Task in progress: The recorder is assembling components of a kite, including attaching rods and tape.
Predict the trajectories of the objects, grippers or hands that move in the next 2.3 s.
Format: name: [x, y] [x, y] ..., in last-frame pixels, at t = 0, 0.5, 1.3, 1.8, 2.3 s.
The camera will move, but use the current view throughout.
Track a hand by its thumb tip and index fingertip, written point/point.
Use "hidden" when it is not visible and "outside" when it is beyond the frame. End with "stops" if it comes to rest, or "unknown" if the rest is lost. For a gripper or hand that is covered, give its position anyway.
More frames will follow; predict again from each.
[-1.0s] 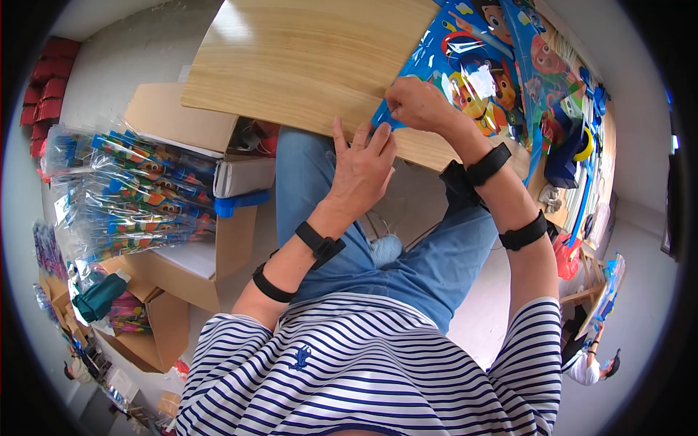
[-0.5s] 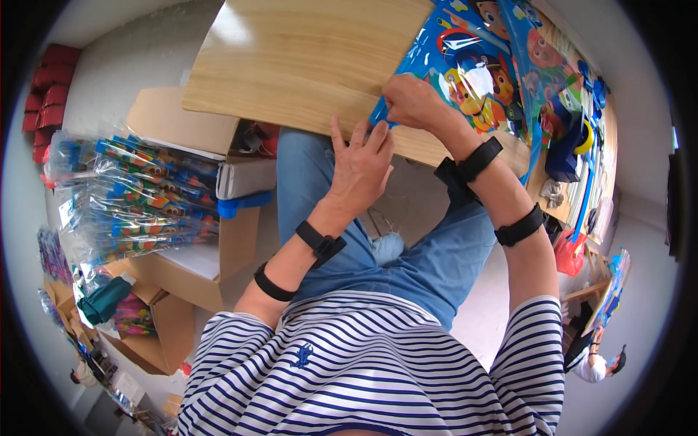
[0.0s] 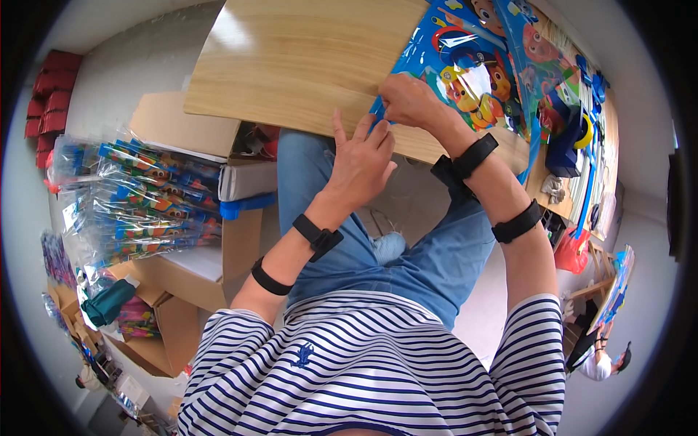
left hand: [389, 164]/[390, 137] [390, 168]/[392, 137] [384, 167]/[389, 136] [373, 164]/[376, 133] [365, 161]/[370, 130]
right hand: [390, 110]/[393, 105] [393, 102]/[403, 92] [416, 90]/[422, 92] [574, 167]/[576, 166] [574, 157]/[570, 159]

